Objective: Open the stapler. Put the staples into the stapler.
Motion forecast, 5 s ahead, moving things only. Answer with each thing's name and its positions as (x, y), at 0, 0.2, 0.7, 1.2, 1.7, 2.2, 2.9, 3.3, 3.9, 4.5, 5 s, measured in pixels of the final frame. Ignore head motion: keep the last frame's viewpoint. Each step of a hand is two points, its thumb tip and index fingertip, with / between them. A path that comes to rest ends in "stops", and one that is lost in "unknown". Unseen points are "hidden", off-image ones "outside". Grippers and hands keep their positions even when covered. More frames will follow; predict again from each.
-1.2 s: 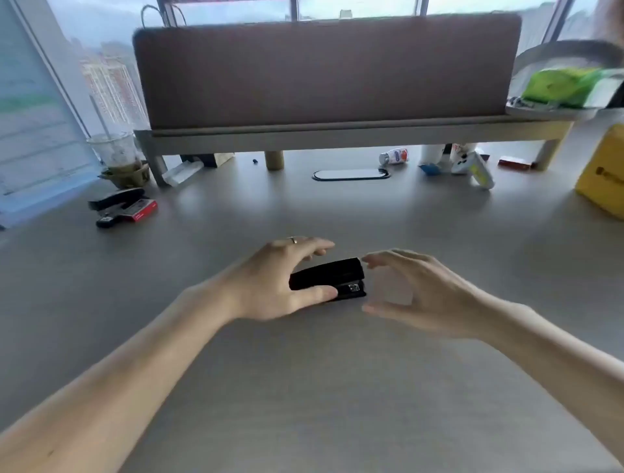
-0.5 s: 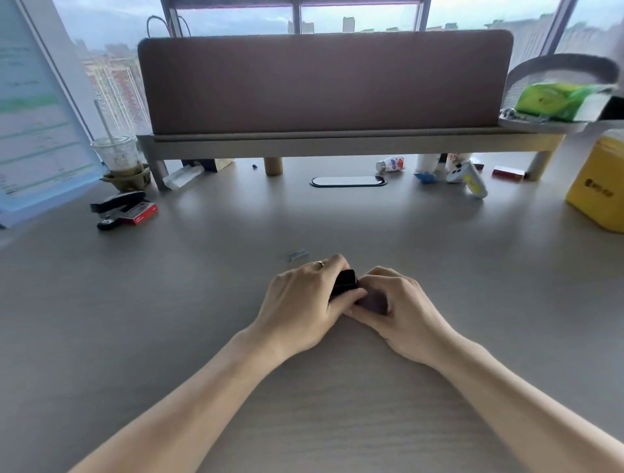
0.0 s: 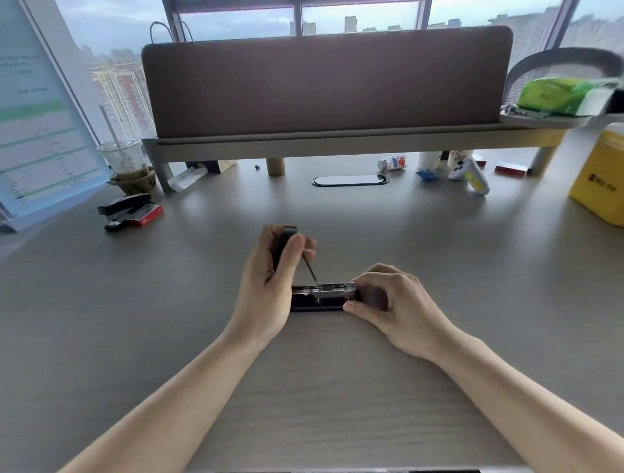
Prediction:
black stapler: (318, 295) (312, 297) (307, 297) (305, 297) (309, 298) (309, 298) (309, 298) (309, 298) (309, 298) (323, 300) (320, 298)
small silver strip of staples: (298, 254) (298, 254) (298, 254) (298, 254) (307, 253) (314, 253) (317, 252) (323, 250) (331, 275) (335, 285) hidden
left hand: (295, 236)/(302, 246) (266, 232)/(286, 241) (215, 263)/(229, 243) (274, 304)/(277, 288) (304, 254)/(294, 245) (312, 253)/(308, 249) (316, 240)/(313, 252) (319, 255)/(314, 253) (321, 278)/(326, 274) (324, 289)/(330, 284) (322, 291)/(314, 288)
right hand: (346, 303)/(354, 301) (346, 303)/(353, 301) (346, 304)/(350, 303) (345, 304)/(351, 302) (366, 270)/(354, 272) (332, 247)/(331, 244) (327, 251)/(328, 254) (326, 253)/(327, 251) (340, 295)/(339, 270) (343, 299)/(343, 286) (344, 300)/(344, 286)

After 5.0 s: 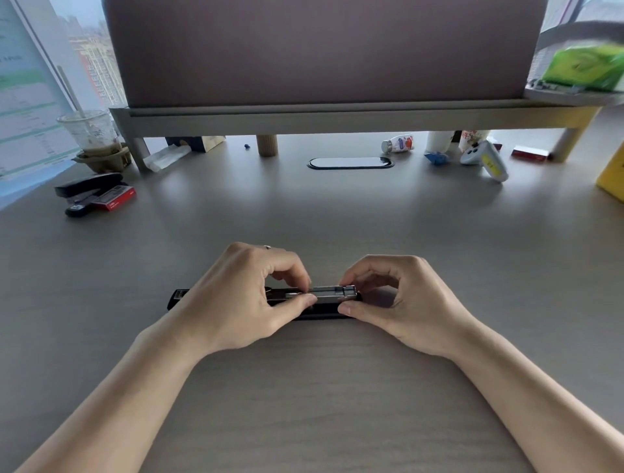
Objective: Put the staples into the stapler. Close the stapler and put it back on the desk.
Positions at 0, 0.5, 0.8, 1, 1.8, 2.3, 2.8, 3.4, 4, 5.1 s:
black stapler: (314, 303) (312, 301) (301, 302) (300, 300) (317, 300) (330, 292) (341, 292) (319, 291) (295, 271) (291, 168)
left hand: (316, 298)/(306, 293) (317, 306)/(306, 289) (256, 324)/(257, 299) (253, 316)/(261, 292) (348, 228)/(330, 243) (337, 241)/(313, 279) (336, 253)/(331, 258) (321, 305)/(312, 280) (288, 287)/(265, 267) (288, 176)/(272, 165)
right hand: (343, 306)/(343, 290) (342, 306)/(344, 290) (341, 306)/(346, 293) (340, 309)/(345, 298) (341, 306)/(348, 297) (340, 304)/(355, 300) (340, 307)/(347, 252) (339, 309)/(346, 272) (323, 293)/(333, 257) (319, 258)/(324, 235)

